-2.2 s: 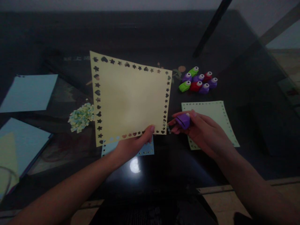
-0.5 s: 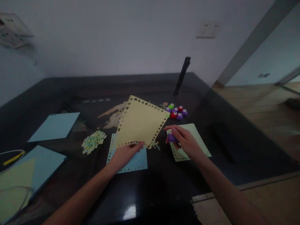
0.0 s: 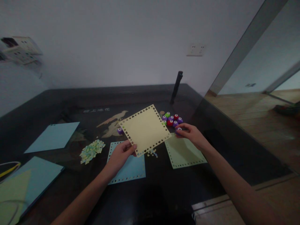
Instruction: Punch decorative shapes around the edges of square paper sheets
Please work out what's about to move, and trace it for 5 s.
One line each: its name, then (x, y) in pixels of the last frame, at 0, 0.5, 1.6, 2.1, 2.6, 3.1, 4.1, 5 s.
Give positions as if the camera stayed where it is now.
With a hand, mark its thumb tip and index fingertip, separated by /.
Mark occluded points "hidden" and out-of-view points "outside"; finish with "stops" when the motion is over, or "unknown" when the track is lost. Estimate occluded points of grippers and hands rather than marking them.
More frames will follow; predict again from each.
yellow punched paper sheet: (145, 129) (145, 129) (154, 135) (172, 132) (185, 146) (184, 147) (175, 150) (175, 150)
purple craft punch: (179, 131) hidden (170, 124) stops
blue punched paper sheet: (131, 166) (131, 166) (131, 166) (131, 166) (131, 166) (131, 166) (131, 166) (124, 159)
left hand: (139, 145)/(139, 146) (137, 144)/(138, 145) (141, 148)/(139, 152) (156, 144)/(158, 132) (173, 157)/(176, 151) (172, 158)/(175, 152) (117, 149)/(119, 143) (120, 154)/(118, 142)
right hand: (176, 130)/(176, 129) (166, 127)/(165, 125) (168, 136)/(170, 137) (185, 136)/(187, 132) (197, 147)/(197, 144) (197, 148)/(196, 144) (147, 150)/(146, 143) (140, 145)/(142, 145)

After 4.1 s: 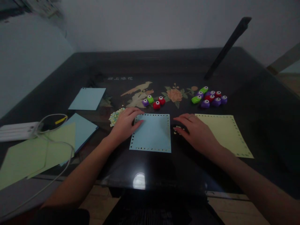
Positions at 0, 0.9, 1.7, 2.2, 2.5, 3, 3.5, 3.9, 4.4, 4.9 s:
blue punched paper sheet: (152, 133) (150, 132) (152, 130) (170, 121) (201, 108) (218, 99) (218, 95) (223, 94) (236, 89) (234, 89)
red craft punch: (157, 105) (157, 105) (157, 105) (157, 105) (157, 105) (157, 105) (156, 105) (173, 113) (181, 113) (182, 114)
left hand: (142, 121)/(144, 114) (144, 126)/(142, 113) (142, 122)/(143, 111) (152, 120)/(152, 125) (171, 109)/(165, 118) (164, 95)/(165, 99) (158, 108)/(157, 104) (179, 118)/(178, 112) (187, 118)/(183, 111) (189, 120)/(184, 112)
right hand: (175, 127)/(174, 120) (166, 121)/(168, 121) (170, 118)/(172, 123) (195, 105)/(196, 116) (207, 123)/(198, 121) (207, 118)/(206, 116) (207, 116)/(208, 116) (209, 115)/(210, 115) (212, 114)/(215, 116) (211, 115)/(214, 115)

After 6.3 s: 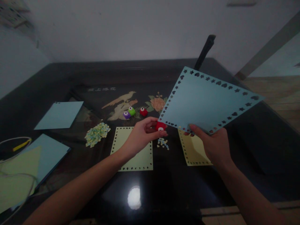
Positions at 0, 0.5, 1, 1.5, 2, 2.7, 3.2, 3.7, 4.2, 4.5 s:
blue punched paper sheet: (203, 103) (203, 102) (197, 106) (195, 107) stops
left hand: (167, 133)/(163, 124) (167, 133)/(163, 124) (166, 129)/(163, 124) (163, 124)/(164, 123) stops
right hand: (190, 126)/(193, 125) (189, 126)/(192, 126) (186, 128)/(189, 131) (185, 127)/(188, 127) (185, 128)/(187, 127) (185, 128)/(188, 125) stops

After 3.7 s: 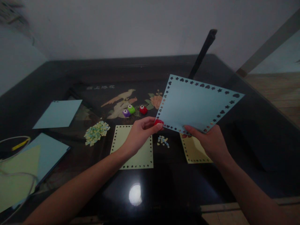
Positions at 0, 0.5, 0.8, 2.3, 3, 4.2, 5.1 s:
blue punched paper sheet: (194, 105) (194, 105) (194, 105) (197, 105) (199, 105) (199, 103) (204, 99)
red craft punch: (159, 123) (159, 123) (158, 123) (158, 123) (158, 126) (163, 129) (164, 144)
left hand: (163, 125)/(163, 123) (163, 125)/(162, 123) (162, 124)/(162, 123) (162, 124)/(163, 121) (163, 125)/(164, 122) (168, 133)/(166, 126) (162, 149)/(170, 132)
right hand: (185, 126)/(188, 122) (184, 126)/(188, 123) (185, 126)/(188, 122) (185, 126)/(189, 122) (185, 126)/(189, 122) (188, 124)/(191, 122) (191, 123)/(194, 120)

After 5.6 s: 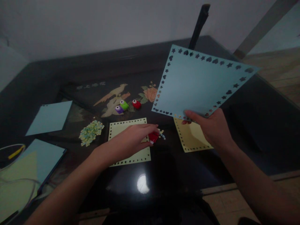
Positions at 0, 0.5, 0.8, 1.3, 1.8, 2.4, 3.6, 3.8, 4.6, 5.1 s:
blue punched paper sheet: (197, 84) (202, 82) (204, 83) (253, 83) (252, 95) (224, 104) (202, 128) (202, 128) (197, 131) (197, 131)
red craft punch: (153, 136) (157, 138) (161, 136) (162, 110) (171, 103) stops
left hand: (152, 142)/(160, 133) (157, 144)/(164, 137) (164, 141)/(168, 130) (167, 110)/(168, 105) (175, 104)/(175, 104) (188, 112)/(187, 109) (182, 136)/(185, 136) (183, 137)/(184, 137) (130, 123)/(135, 122) (124, 136)/(120, 119)
right hand: (184, 112)/(187, 108) (187, 110)/(189, 111) (190, 111)/(191, 111) (221, 111)/(221, 110) (233, 114)/(229, 114) (218, 121)/(215, 120) (213, 121)/(213, 114) (212, 121)/(212, 112) (207, 120)/(204, 117) (143, 129)/(143, 116)

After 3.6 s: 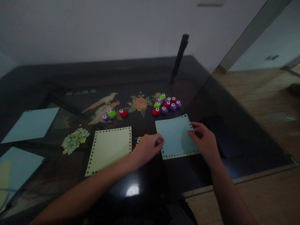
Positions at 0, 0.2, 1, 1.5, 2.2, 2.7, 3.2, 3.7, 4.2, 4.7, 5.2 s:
blue punched paper sheet: (177, 137) (177, 137) (170, 140) stops
light green punched paper sheet: (111, 149) (111, 149) (111, 149) (111, 149) (111, 152) (109, 152) (111, 142) (112, 134) (112, 135) (107, 126) (67, 108)
left hand: (162, 144)/(165, 144) (162, 145)/(164, 145) (114, 132)/(119, 130) (108, 144)/(105, 128) (108, 146)/(106, 129) (105, 144)/(103, 127) (104, 142)/(105, 148) (107, 141)/(103, 151) (108, 147)/(101, 160) (104, 140)/(98, 151) (83, 126)/(85, 134)
right hand: (189, 131)/(189, 124) (188, 131)/(189, 122) (182, 130)/(181, 128) (128, 137)/(128, 125) (129, 132)/(127, 133) (124, 130)/(124, 131) (129, 117)/(132, 115) (126, 127)/(128, 125) (126, 126)/(128, 125) (131, 109)/(133, 117) (123, 115)/(125, 109)

